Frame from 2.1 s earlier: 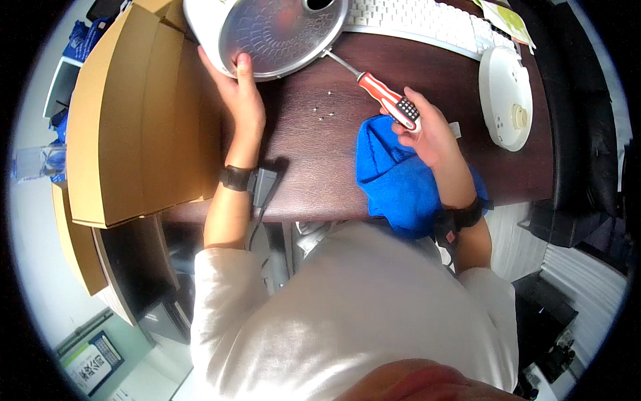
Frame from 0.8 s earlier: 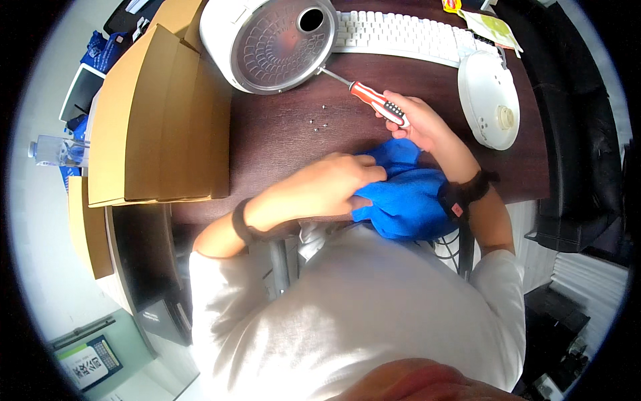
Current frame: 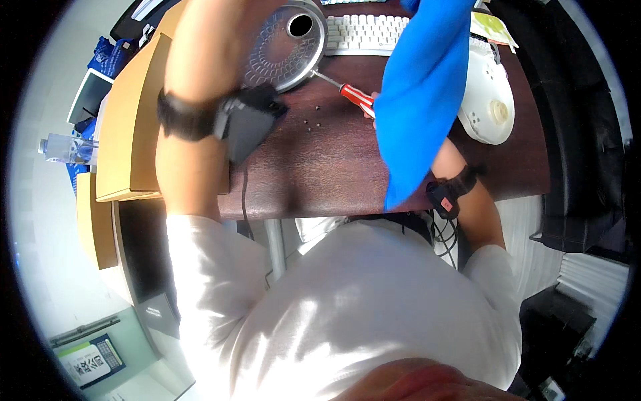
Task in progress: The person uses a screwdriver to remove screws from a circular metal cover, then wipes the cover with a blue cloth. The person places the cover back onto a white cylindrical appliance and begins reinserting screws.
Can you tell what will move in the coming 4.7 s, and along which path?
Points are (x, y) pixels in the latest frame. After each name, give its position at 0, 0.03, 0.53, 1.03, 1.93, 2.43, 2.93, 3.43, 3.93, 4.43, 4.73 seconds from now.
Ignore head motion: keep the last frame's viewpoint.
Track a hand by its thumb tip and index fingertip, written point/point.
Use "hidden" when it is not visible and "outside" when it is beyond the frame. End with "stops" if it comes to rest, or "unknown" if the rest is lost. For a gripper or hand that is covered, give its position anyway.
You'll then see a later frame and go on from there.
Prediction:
stars-and-stripes screwdriver: (355, 95) (365, 95) (366, 104) (365, 98) (368, 102) (373, 96) (368, 102) (370, 102) (371, 102) (364, 106) (365, 106)
blue cloth: (423, 90) (430, 76) (422, 33) (413, 51) stops
white cylindrical appliance: (270, 30) (270, 30) (270, 30) (270, 30) (254, 47) stops
right hand: (394, 100)/(382, 109) (392, 98)/(380, 108) (380, 94)/(371, 108) (384, 97)/(375, 108) (379, 116)/(385, 106) (387, 109)/(393, 103) (382, 124)/(389, 100) (380, 127)/(394, 112) (395, 108)/(395, 103) (372, 132)/(383, 111) (374, 132)/(388, 115)

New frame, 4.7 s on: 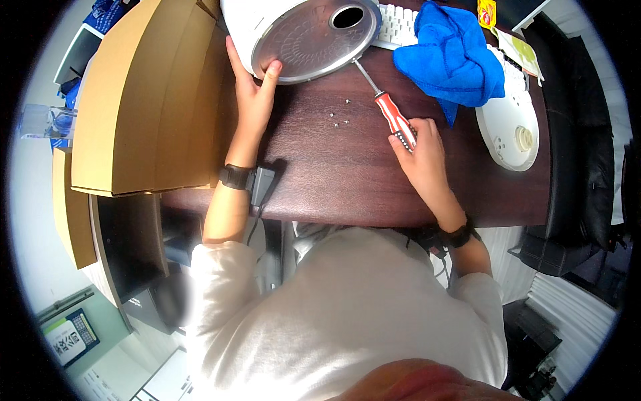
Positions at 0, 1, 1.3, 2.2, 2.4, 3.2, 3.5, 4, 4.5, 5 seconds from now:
stars-and-stripes screwdriver: (389, 108) (390, 107) (393, 105) (395, 104) (389, 107) (392, 105) (391, 106) (397, 120) (409, 135) (405, 138)
small silver screw: hidden hidden hidden hidden hidden (355, 60) (354, 60) (356, 84) (366, 99) (355, 96)
left hand: (282, 61)/(229, 38) (282, 60)/(227, 39) (282, 61)/(229, 39) (282, 60)/(229, 38) (283, 60)/(229, 39) (283, 59)/(229, 38) (283, 61)/(229, 39) (283, 60)/(229, 39) (286, 70)/(225, 40) (322, 107)/(311, 73)
right hand: (394, 138)/(412, 123) (408, 118)/(406, 111) (419, 115)/(396, 118) (428, 115)/(408, 117) (417, 119)/(398, 123) (401, 130)/(412, 109) (402, 122)/(401, 112) (405, 142)/(411, 121) (419, 149)/(418, 138) (420, 152)/(415, 138)

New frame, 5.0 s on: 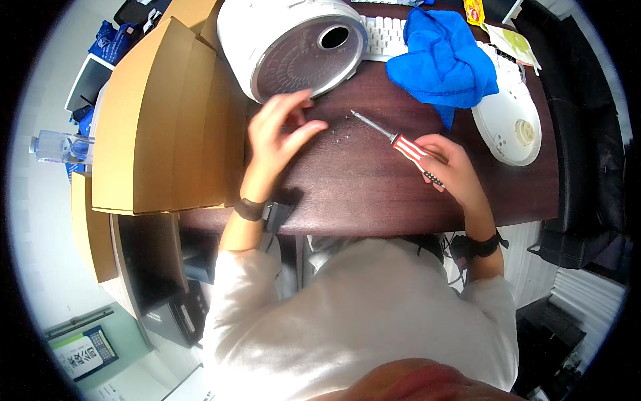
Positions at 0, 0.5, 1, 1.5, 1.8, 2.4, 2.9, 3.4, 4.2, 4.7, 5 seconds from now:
stars-and-stripes screwdriver: (405, 147) (397, 156) (410, 141) (367, 132) (357, 130) (359, 127) (359, 128) (361, 128) (367, 122) (368, 130) (369, 131)
white cylindrical appliance: (282, 40) (282, 40) (282, 40) (282, 40) (273, 59) (272, 59) (271, 57) (272, 54) (277, 54) (268, 55) (267, 54)
small silver screw: (353, 111) (340, 129) hidden hidden hidden hidden hidden hidden hidden hidden hidden
left hand: (321, 125)/(307, 95) (343, 137)/(346, 128) (342, 141)/(339, 133) (260, 97)/(246, 90) (283, 87)/(228, 68) (276, 78)/(236, 66) (277, 69)/(235, 63) (278, 69)/(240, 63) (283, 73)/(242, 65) (275, 71)/(237, 67) (274, 72)/(238, 67)
right hand: (420, 159)/(415, 146) (413, 167)/(406, 155) (432, 157)/(421, 139) (390, 142)/(379, 135) (378, 142)/(368, 134) (380, 142)/(371, 132) (381, 143)/(372, 131) (380, 143)/(372, 132) (380, 135)/(393, 117) (395, 134)/(379, 136) (400, 134)/(380, 149)

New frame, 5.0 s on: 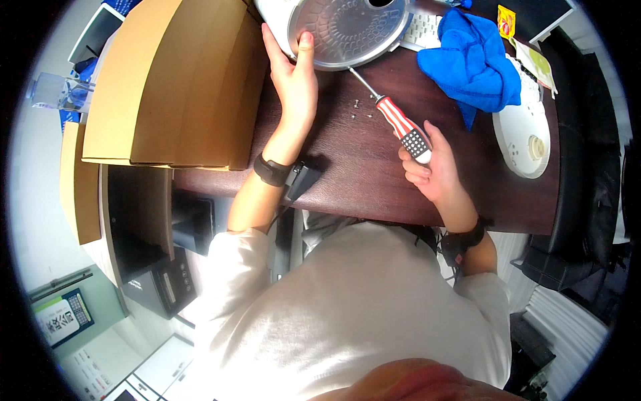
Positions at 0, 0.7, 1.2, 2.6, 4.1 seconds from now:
white cylindrical appliance: (306, 16) (306, 18) (309, 17) (310, 19) (318, 7)
right hand: (423, 124)/(402, 134) (423, 122)/(414, 121) (407, 129)/(413, 118) (412, 131)/(420, 114) (401, 131)/(404, 124)

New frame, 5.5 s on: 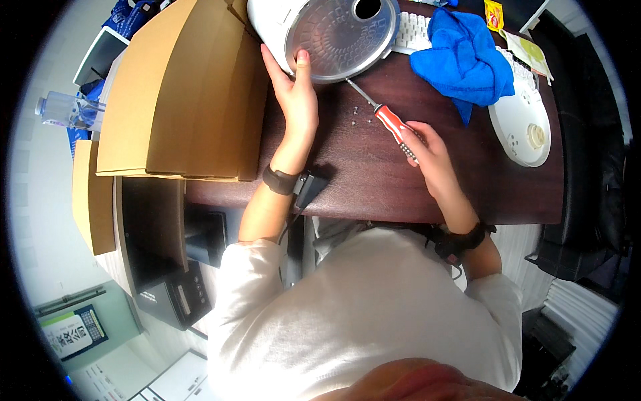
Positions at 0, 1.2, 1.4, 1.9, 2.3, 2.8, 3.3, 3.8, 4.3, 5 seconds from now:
stars-and-stripes screwdriver: (389, 119) (388, 112) (390, 116) (388, 118) (385, 122) (387, 122) (388, 121) (390, 120) (409, 130) (432, 143)
round metal cover: (340, 34) (328, 43) (332, 46) (335, 48) (337, 46) (338, 45) (338, 45) (339, 45) (339, 46) (348, 46)
white cylindrical appliance: (304, 25) (304, 26) (301, 30) (299, 36) (301, 35) (301, 32) (300, 34) (300, 35) (301, 38) (315, 32)
small silver screw: hidden hidden hidden hidden hidden hidden hidden (348, 81) (366, 96) (386, 110)
left hand: (305, 52)/(268, 48) (300, 48)/(274, 35) (305, 50)/(268, 41) (306, 52)/(265, 45) (307, 52)/(266, 43) (305, 52)/(265, 46) (305, 51)/(267, 44) (305, 52)/(267, 45) (306, 53)/(269, 45) (317, 59)/(272, 42)
right hand: (406, 130)/(404, 126) (411, 123)/(413, 121) (423, 120)/(402, 130) (404, 138)/(403, 128) (409, 130)/(403, 131) (401, 140)/(404, 128) (405, 141)/(408, 124) (404, 147)/(409, 121) (426, 156)/(428, 130) (450, 170)/(450, 145)

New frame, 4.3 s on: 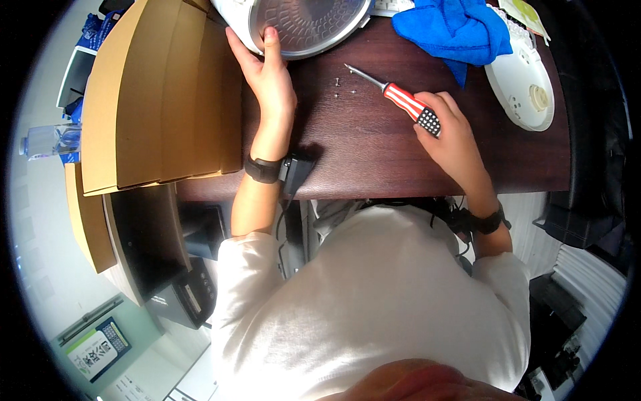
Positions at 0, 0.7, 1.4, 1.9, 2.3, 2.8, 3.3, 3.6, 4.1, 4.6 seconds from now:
stars-and-stripes screwdriver: (400, 97) (426, 110) (422, 112) (426, 116) (432, 110) (433, 107) (424, 91) (426, 83) stops
round metal cover: (309, 16) (319, 14) (324, 15) (324, 15) (324, 15) (324, 15) (324, 15) (324, 15) (325, 24) (413, 53)
white cylindrical appliance: (260, 14) (275, 5) outside stops
small silver screw: (347, 66) (371, 78) (370, 81) hidden hidden hidden hidden hidden hidden hidden
left hand: (273, 29)/(235, 28) (285, 33)/(237, 25) (283, 63)/(217, 40) (370, 99)/(377, 81) (364, 85)/(363, 75) (360, 87)/(357, 75) (292, 44)/(264, 6) (303, 52)/(265, 11) (303, 59)/(271, 23) (341, 98)/(334, 74)
right hand: (420, 125)/(420, 96) (448, 138)/(447, 110) (444, 138)/(442, 111) (452, 142)/(448, 113) (456, 139)/(454, 110) (456, 137)/(454, 109) (441, 105)/(441, 77) (392, 25)/outside (374, 16)/outside (475, 56)/(476, 41)

